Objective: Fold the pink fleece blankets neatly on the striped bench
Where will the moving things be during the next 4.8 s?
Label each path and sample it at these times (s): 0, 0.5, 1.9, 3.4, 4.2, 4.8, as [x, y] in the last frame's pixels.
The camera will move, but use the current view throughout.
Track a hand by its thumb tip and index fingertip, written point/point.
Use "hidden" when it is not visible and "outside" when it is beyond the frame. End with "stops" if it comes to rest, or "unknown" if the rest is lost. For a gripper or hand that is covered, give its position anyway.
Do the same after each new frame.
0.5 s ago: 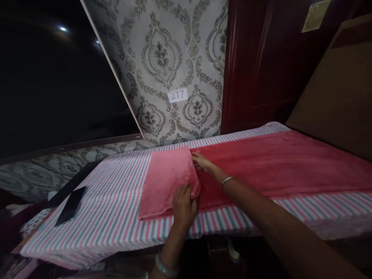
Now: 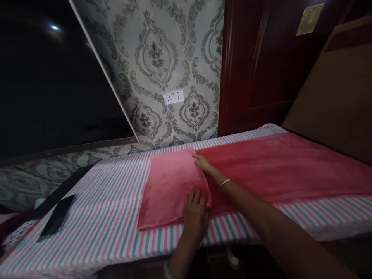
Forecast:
left hand: [201, 207]/[206, 194] [205, 209]/[208, 195] [176, 207]/[168, 191] [188, 170]/[188, 162] [165, 168]/[160, 162] [162, 170]/[162, 163]
right hand: [194, 161]/[190, 153] [194, 165]/[192, 154] [190, 204]/[192, 183] [191, 166]/[187, 158] [191, 169]/[189, 161] [166, 179]/[162, 170]

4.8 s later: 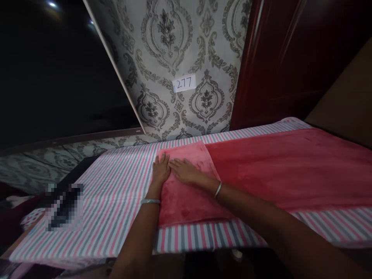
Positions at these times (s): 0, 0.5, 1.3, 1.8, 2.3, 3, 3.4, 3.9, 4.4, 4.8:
left hand: [169, 164]/[168, 156] [170, 162]/[168, 155] [170, 163]/[168, 156] [170, 162]/[168, 154] [178, 191]/[173, 177] [178, 190]/[173, 176] [178, 190]/[173, 177] [168, 191]/[164, 179] [169, 197]/[164, 184] [169, 199]/[168, 188]
right hand: [174, 173]/[169, 164] [197, 158]/[199, 149] [191, 152]/[194, 145] [188, 159]/[190, 148] [181, 191]/[179, 176] [205, 184]/[206, 169] [202, 183]/[203, 168] [171, 183]/[165, 173] [167, 180]/[163, 170] [160, 171]/[157, 164]

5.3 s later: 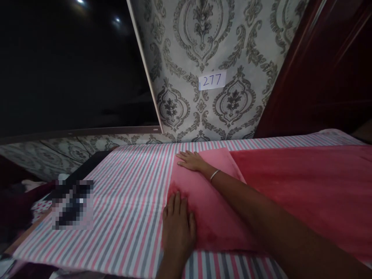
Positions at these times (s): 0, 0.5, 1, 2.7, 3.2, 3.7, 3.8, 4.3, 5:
pink fleece blanket: [273, 192] [273, 192] [273, 192] hidden [261, 177] [241, 183] [239, 184] [244, 190] [239, 185]
left hand: [187, 211]/[186, 197] [182, 209]/[183, 191] [183, 206]/[183, 191] [240, 178]/[237, 170] [240, 180]/[238, 171] [243, 182]/[241, 172] [243, 183]/[240, 173] [263, 159]/[259, 161] [255, 151]/[246, 141]
right hand: [177, 162]/[176, 154] [188, 215]/[182, 194] [243, 212]/[240, 191] unknown

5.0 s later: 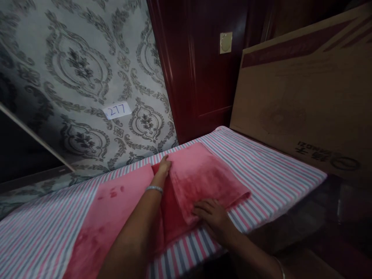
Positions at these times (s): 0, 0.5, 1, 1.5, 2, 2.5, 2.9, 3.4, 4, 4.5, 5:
left hand: [172, 163]/[168, 155] [171, 164]/[168, 155] [192, 173]/[185, 162] [191, 175]/[185, 163] [182, 161]/[181, 158] [167, 159]/[167, 157] [185, 159]/[181, 151] [188, 163]/[179, 156] [188, 164]/[179, 156] [174, 163]/[175, 155] [174, 163]/[175, 158]
right hand: [203, 214]/[192, 213] [199, 225]/[190, 217] [204, 180]/[201, 166] [199, 170]/[198, 160] [196, 157]/[195, 152] [191, 153]/[191, 148] [191, 154]/[191, 149] [194, 153]/[194, 149] [199, 151]/[200, 147] [177, 166]/[172, 159] [199, 153]/[199, 147]

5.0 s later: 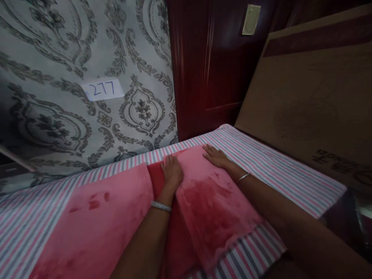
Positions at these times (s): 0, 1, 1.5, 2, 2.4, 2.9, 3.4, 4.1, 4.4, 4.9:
pink fleece blanket: [163, 208] [163, 208] [163, 208] [163, 208] [163, 208] [167, 211] [167, 214] [165, 222] [165, 218] [166, 216]
left hand: [175, 164]/[175, 157] [197, 196]/[192, 179] [200, 196]/[193, 178] [218, 221]/[208, 198] [211, 230]/[207, 212] [204, 242]/[202, 226] [210, 242]/[202, 224] [202, 197]/[206, 183] [198, 198]/[202, 192] [197, 229]/[202, 224]
right hand: [204, 154]/[203, 146] [208, 180]/[205, 166] [226, 172]/[225, 160] [226, 194]/[221, 179] [263, 189]/[252, 177] [260, 210]/[249, 199] [260, 207]/[247, 197] [254, 208]/[242, 195] [252, 200]/[246, 197] [262, 204]/[251, 199]

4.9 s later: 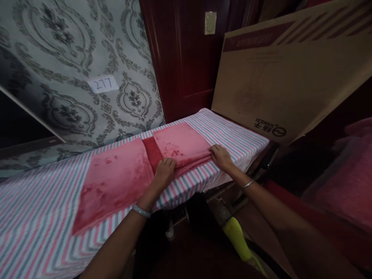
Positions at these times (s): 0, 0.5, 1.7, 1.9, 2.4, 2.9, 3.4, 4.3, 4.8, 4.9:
left hand: [172, 167]/[176, 166] [174, 173]/[179, 173] [165, 142]/[159, 137] [165, 143]/[159, 139] [156, 148]/[155, 142] [151, 176]/[151, 165] [160, 189]/[155, 171] [149, 188]/[154, 173] [156, 189]/[156, 175] [160, 186]/[158, 171]
right hand: [213, 153]/[207, 152] [214, 157]/[209, 155] [183, 184]/[174, 173] [183, 185]/[174, 174] [180, 177]/[174, 166] [176, 185]/[171, 169] [175, 182]/[170, 168] [173, 173]/[168, 169] [174, 179]/[166, 170] [174, 179]/[166, 167]

